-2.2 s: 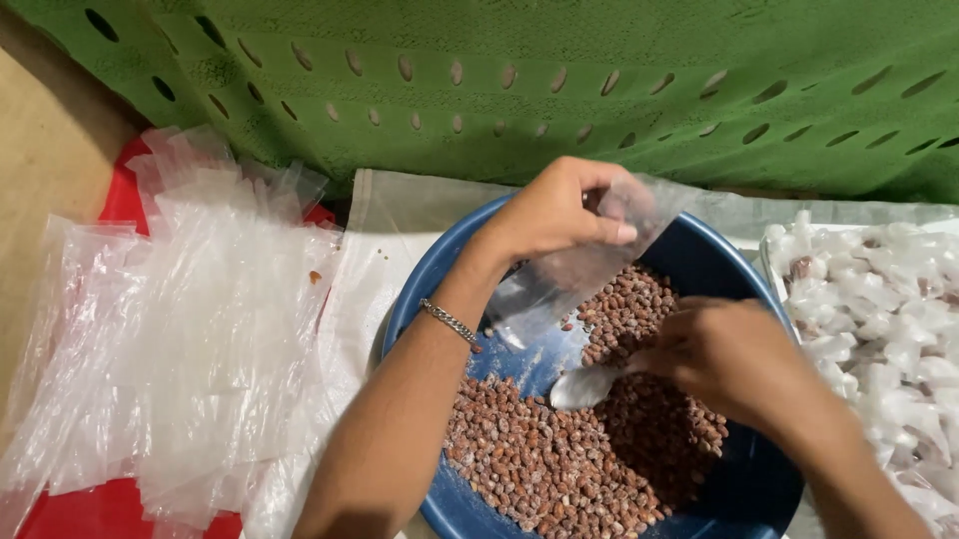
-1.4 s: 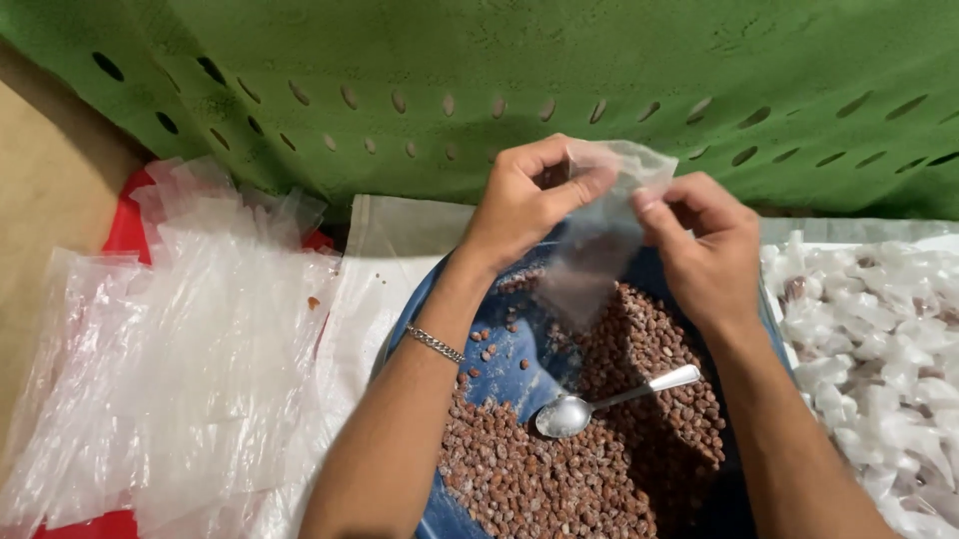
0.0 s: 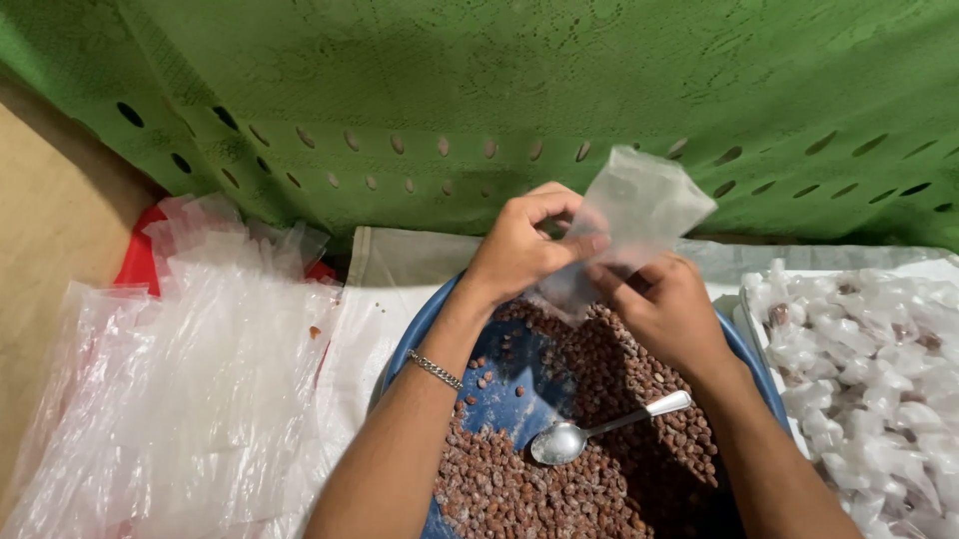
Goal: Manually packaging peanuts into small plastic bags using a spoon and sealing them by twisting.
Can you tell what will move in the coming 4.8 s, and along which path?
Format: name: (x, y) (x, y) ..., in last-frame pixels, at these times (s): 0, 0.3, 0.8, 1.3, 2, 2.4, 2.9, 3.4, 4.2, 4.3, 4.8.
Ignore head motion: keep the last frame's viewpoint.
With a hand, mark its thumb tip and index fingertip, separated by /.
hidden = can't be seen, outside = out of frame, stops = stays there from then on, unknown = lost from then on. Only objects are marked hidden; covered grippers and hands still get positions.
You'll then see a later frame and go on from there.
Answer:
small clear plastic bag: (622, 228) (676, 186) (723, 184) (669, 233) (594, 260) (583, 252) (581, 261) (586, 262) (602, 277) (607, 288) (599, 281)
left hand: (611, 250)/(602, 232) (613, 285)/(609, 264) (610, 273)/(608, 263) (569, 214)/(567, 208) (581, 232)/(581, 219) (570, 240)/(573, 222) (559, 253)/(565, 240) (600, 297)/(606, 245) (593, 280)/(619, 266) (601, 296)/(630, 262) (612, 254)/(617, 233)
right hand: (590, 283)/(599, 292) (631, 239)/(627, 247) (681, 212)/(669, 240) (725, 220)/(839, 196) (550, 287)/(615, 208) (601, 292)/(586, 261) (606, 292)/(606, 295) (611, 272)/(607, 290) (609, 256)/(605, 269) (600, 255)/(596, 267) (602, 255)/(589, 263)

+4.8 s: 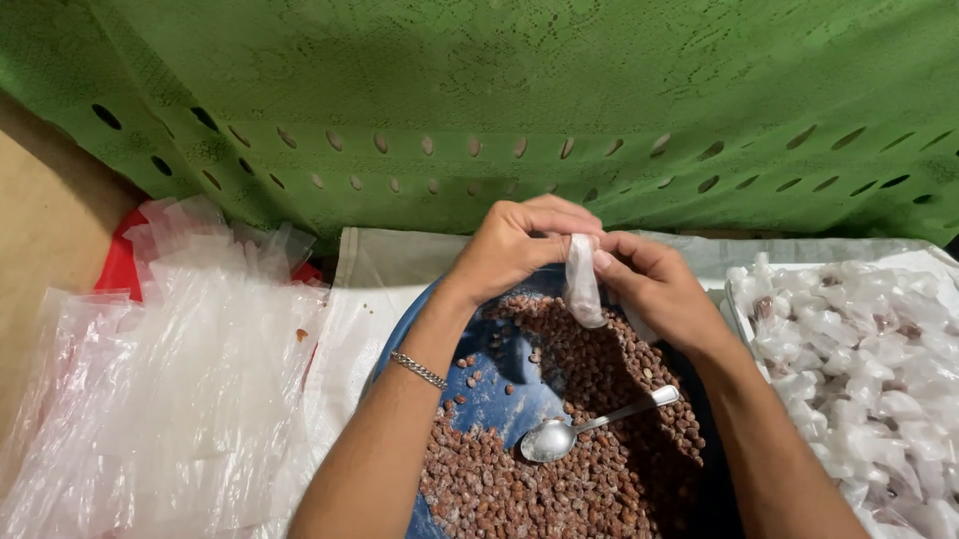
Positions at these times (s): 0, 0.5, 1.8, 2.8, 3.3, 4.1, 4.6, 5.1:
small clear plastic bag: (583, 279) (576, 299) (570, 271) (604, 266) (608, 286) (602, 266) (575, 264) (586, 272)
left hand: (595, 251)/(600, 230) (568, 294)/(572, 298) (572, 267)/(574, 260) (579, 244)/(609, 231) (590, 254)/(601, 235) (563, 228)/(584, 219) (558, 234)/(591, 222) (584, 251)/(593, 222)
right hand: (586, 252)/(574, 261) (584, 271)/(598, 301) (584, 279)/(589, 264) (612, 251)/(610, 257) (604, 262)/(587, 265) (600, 262)/(584, 249) (598, 258)/(588, 231) (595, 255)/(585, 240)

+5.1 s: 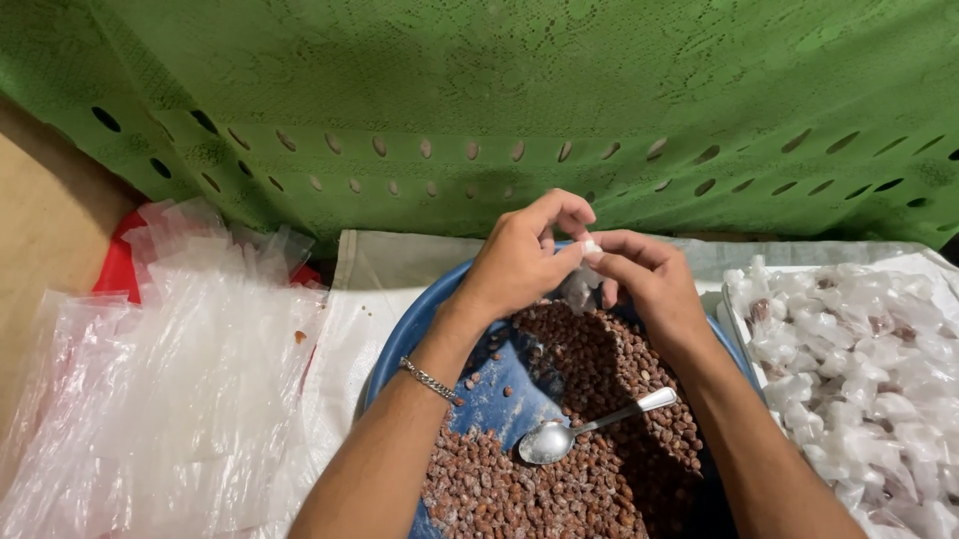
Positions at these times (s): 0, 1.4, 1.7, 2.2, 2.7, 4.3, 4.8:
small clear plastic bag: (583, 274) (598, 257) (738, 250) (782, 308) hidden hidden hidden
left hand: (581, 252)/(590, 224) (569, 242)/(580, 216) (551, 235)/(559, 221) (557, 242)/(558, 227) (547, 235)/(552, 220) unknown
right hand: (591, 257)/(582, 242) (595, 254)/(604, 244) (759, 235)/(770, 226) (810, 314)/(814, 283) (697, 304)/(674, 279) (545, 311)/(549, 311) (544, 311)/(548, 312)

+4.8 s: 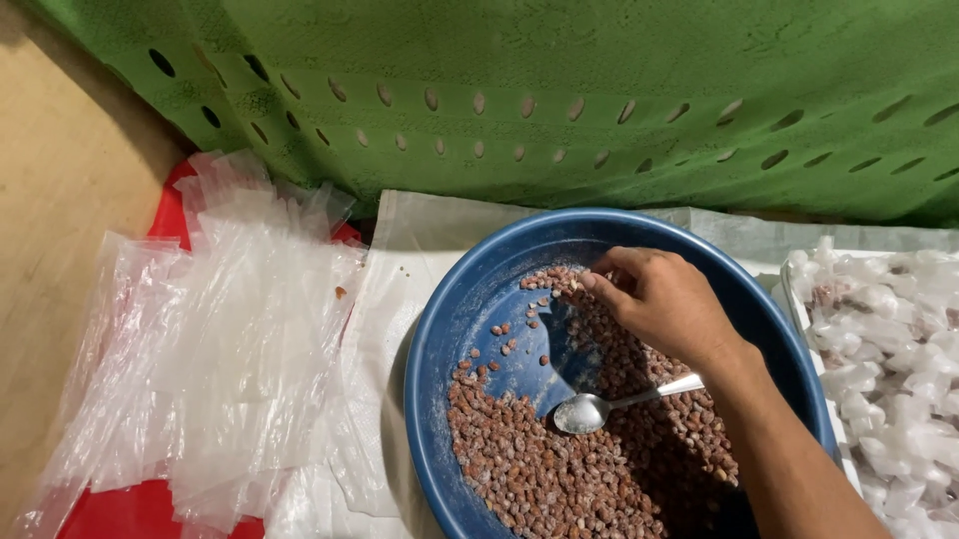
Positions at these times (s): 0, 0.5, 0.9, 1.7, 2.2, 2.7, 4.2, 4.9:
metal spoon: (622, 401) (622, 401) (622, 401) (622, 401) (622, 401) (619, 413) (607, 365) (743, 310)
small clear plastic bag: hidden hidden (136, 377) (619, 289) (581, 286) (557, 298) (557, 301) (572, 317)
right hand: (587, 282)/(590, 283) (584, 283)/(589, 283) (577, 286)/(590, 291) (586, 335)/(571, 279) (528, 327)/(529, 352) (650, 414)/(639, 405) (624, 369)/(637, 373) (764, 321)/(790, 328)

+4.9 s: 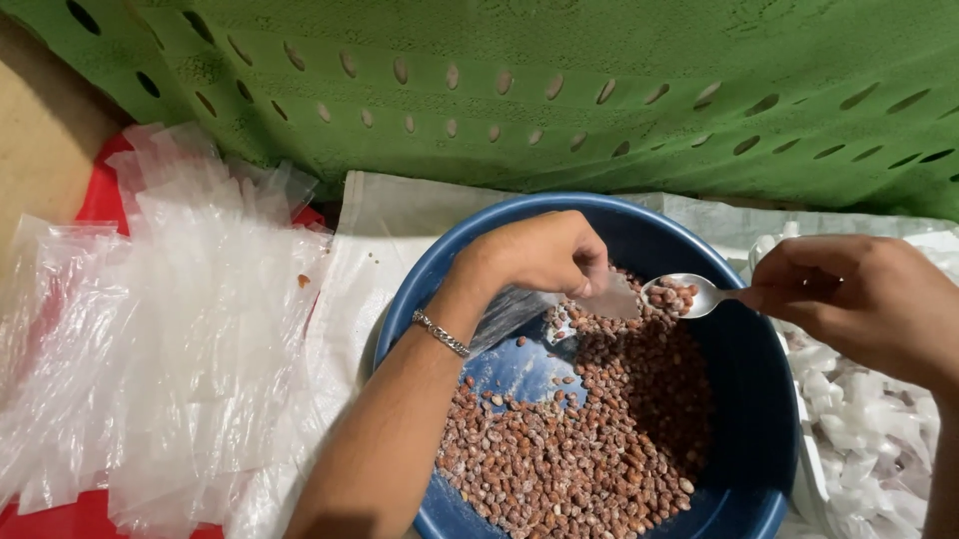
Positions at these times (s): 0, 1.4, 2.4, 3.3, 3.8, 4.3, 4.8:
metal spoon: (719, 295) (714, 296) (706, 301) (699, 302) (726, 259) (592, 358) (592, 349)
small clear plastic bag: (551, 304) (553, 325) (556, 328) (569, 324) (555, 310) (527, 273) (539, 272)
left hand: (577, 292)/(593, 299) (598, 317)/(590, 322) (581, 331)/(585, 316) (603, 341)/(617, 332) (603, 305)/(636, 301) (594, 244)/(598, 218) (601, 248)/(601, 221)
right hand: (739, 306)/(763, 312) (729, 300)/(749, 306) (724, 302)/(737, 299) (710, 299)/(733, 301) (749, 250)/(765, 258) (597, 352)/(601, 340) (605, 230)/(609, 209)

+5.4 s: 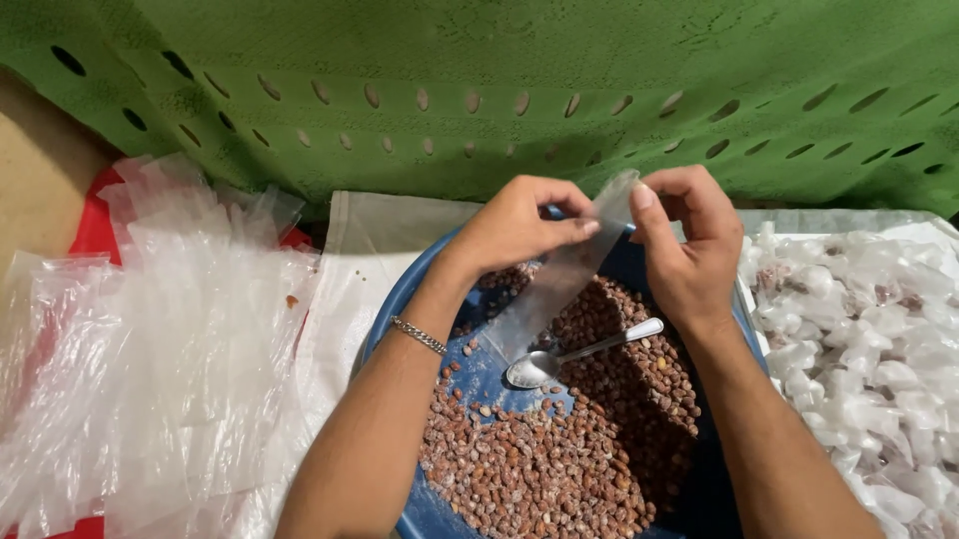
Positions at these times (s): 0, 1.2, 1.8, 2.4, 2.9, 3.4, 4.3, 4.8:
small clear plastic bag: (566, 269) (605, 206) (716, 158) (638, 242) (573, 223) (579, 217) (580, 206) (567, 256)
left hand: (595, 231)/(599, 221) (608, 260)/(593, 248) (572, 185)/(569, 173) (559, 216)/(574, 209) (547, 226)/(556, 219) (567, 222)/(572, 197) (550, 198)/(549, 183) (589, 255)/(605, 216)
right hand: (638, 187)/(634, 187) (579, 225)/(594, 232) (721, 153)/(700, 183) (583, 247)/(577, 201) (599, 250)/(595, 239) (589, 242)/(582, 241) (622, 213)/(616, 218) (604, 222)/(599, 224)

